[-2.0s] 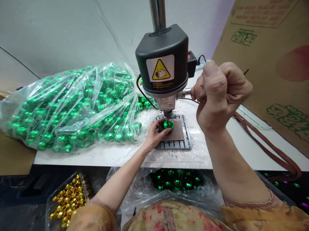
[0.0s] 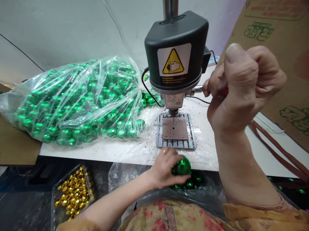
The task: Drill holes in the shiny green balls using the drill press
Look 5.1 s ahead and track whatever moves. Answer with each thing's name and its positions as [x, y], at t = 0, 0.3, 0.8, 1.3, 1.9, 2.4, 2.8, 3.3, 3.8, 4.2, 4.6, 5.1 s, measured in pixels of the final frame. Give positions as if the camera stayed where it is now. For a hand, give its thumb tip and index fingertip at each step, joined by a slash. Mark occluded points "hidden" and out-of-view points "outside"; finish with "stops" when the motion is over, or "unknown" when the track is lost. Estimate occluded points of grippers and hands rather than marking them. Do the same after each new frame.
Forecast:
drill press feed lever: [202, 89] [201, 90] [202, 90] [205, 89] [206, 87] [201, 95] [202, 93] [202, 96] [203, 89] [202, 89] [202, 90] [200, 88]
shiny green ball: [140, 124] [140, 124] [141, 116] [166, 125] [174, 125] [174, 125] [175, 125] [175, 125] [175, 125] [168, 134] [169, 159] hidden
left hand: [189, 175]/[184, 159] [158, 142]/[162, 138] [146, 120]/[141, 111] [169, 130]/[164, 119] [178, 129]/[174, 119] [179, 130]/[173, 120] [180, 129]/[173, 120] [180, 129]/[173, 120] [179, 130]/[172, 120] [174, 135]/[167, 126] [174, 166]/[175, 159] [149, 131]/[155, 128]
right hand: [227, 50]/[229, 87] [232, 49]/[224, 92] [232, 59]/[222, 98] [230, 59]/[227, 97] [227, 41]/[231, 88] [223, 79]/[224, 111] [217, 92]/[221, 119] [208, 107]/[220, 126] [218, 62]/[222, 97] [227, 35]/[231, 75] [230, 31]/[232, 75] [233, 33]/[231, 78]

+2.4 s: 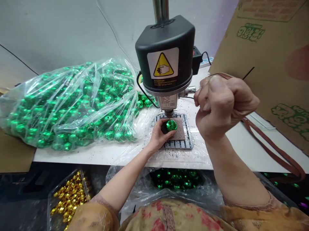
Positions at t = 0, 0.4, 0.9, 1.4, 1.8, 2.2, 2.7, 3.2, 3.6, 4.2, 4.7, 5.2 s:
drill press feed lever: [193, 96] [194, 95] [194, 97] [194, 91] [194, 91] [193, 92] [191, 90] [192, 88] [194, 89] stops
shiny green ball: [170, 126] [171, 126] [171, 126] [171, 126] [164, 135] [165, 160] hidden hidden hidden hidden hidden hidden
shiny green ball: hidden hidden hidden hidden hidden hidden [138, 105] [147, 114] [156, 123] [166, 123] [169, 124] [171, 126]
left hand: [176, 130]/[169, 121] [176, 130]/[169, 121] [176, 130]/[169, 121] [176, 130]/[169, 121] [171, 136]/[163, 127] [172, 167]/[172, 160] [146, 133]/[151, 129] unknown
right hand: [211, 82]/[216, 112] [207, 94]/[213, 119] [200, 108]/[213, 126] [206, 65]/[212, 99] [213, 40]/[219, 78] [215, 36]/[220, 77] [218, 38]/[219, 80] [218, 38]/[216, 81] [219, 34]/[217, 80] [218, 34]/[219, 83] [224, 30]/[220, 84] [221, 36]/[221, 86]

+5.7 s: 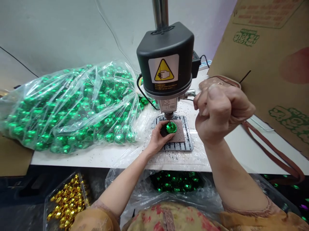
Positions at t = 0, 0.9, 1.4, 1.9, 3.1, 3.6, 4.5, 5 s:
shiny green ball: [171, 128] [171, 128] [170, 128] [171, 182] hidden hidden hidden hidden
shiny green ball: hidden hidden hidden hidden [154, 124] [163, 123] [171, 128] [171, 127]
left hand: [175, 133]/[169, 122] [175, 133]/[169, 122] [174, 133]/[169, 122] [180, 198]/[177, 176] [152, 120]/[153, 116] [166, 126]/[159, 119] [176, 132]/[170, 123] [176, 132]/[169, 123]
right hand: [213, 87]/[215, 117] [200, 108]/[212, 128] [207, 90]/[212, 118] [213, 63]/[215, 95] [213, 67]/[214, 101] [215, 69]/[216, 103] [214, 69]/[217, 103] [212, 88]/[213, 116]

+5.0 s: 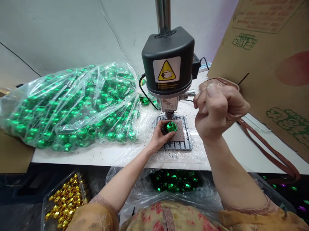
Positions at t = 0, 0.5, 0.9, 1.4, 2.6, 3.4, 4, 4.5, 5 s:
drill press feed lever: [192, 99] [193, 98] [193, 100] [192, 93] [191, 91] [194, 95] [195, 95] stops
shiny green ball: [171, 127] [171, 128] [170, 127] [173, 156] hidden hidden hidden hidden hidden
shiny green ball: [145, 101] [145, 101] [145, 101] [145, 101] [145, 104] [163, 120] [162, 120] [164, 130] [170, 129]
left hand: [176, 132]/[170, 123] [176, 132]/[170, 123] [176, 132]/[169, 123] [182, 163]/[174, 148] [147, 102]/[147, 102] [161, 130]/[157, 128] [165, 122]/[161, 116] [168, 136]/[164, 124] [171, 133]/[166, 121]
right hand: [210, 88]/[212, 114] [203, 102]/[211, 123] [199, 112]/[209, 128] [209, 58]/[214, 93] [211, 66]/[211, 99] [213, 70]/[214, 102] [213, 74]/[213, 104] [215, 73]/[214, 103] [214, 78]/[211, 106]

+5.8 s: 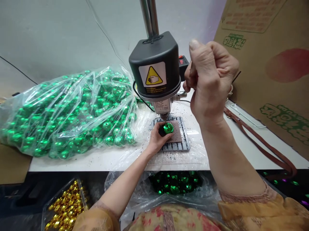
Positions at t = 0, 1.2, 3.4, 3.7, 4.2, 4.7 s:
shiny green ball: hidden hidden [143, 107] [146, 123] [159, 124] [163, 126]
left hand: [174, 133]/[166, 124] [174, 133]/[166, 124] [147, 104]/[142, 102] [142, 117]/[144, 115] [159, 124]/[153, 120] [164, 125]/[159, 120]
right hand: [186, 37]/[199, 74] [192, 101]/[204, 123] [195, 71]/[201, 102] [195, 71]/[201, 102] [197, 79]/[193, 99] [198, 65]/[201, 99]

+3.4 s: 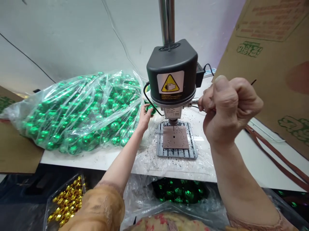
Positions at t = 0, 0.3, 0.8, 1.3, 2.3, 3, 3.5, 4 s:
shiny green ball: [151, 110] [153, 126] [166, 129] [171, 130] [175, 134] stops
left hand: [155, 107]/[150, 105] [150, 120]/[152, 118] [167, 129]/[161, 124] [171, 130]/[166, 124] [178, 139]/[172, 128] stops
right hand: [216, 81]/[219, 112] [216, 81]/[218, 111] [218, 89]/[209, 107] [221, 76]/[218, 109] [215, 70]/[220, 105] [213, 103]/[218, 126] [208, 111]/[216, 133] [204, 121]/[215, 138]

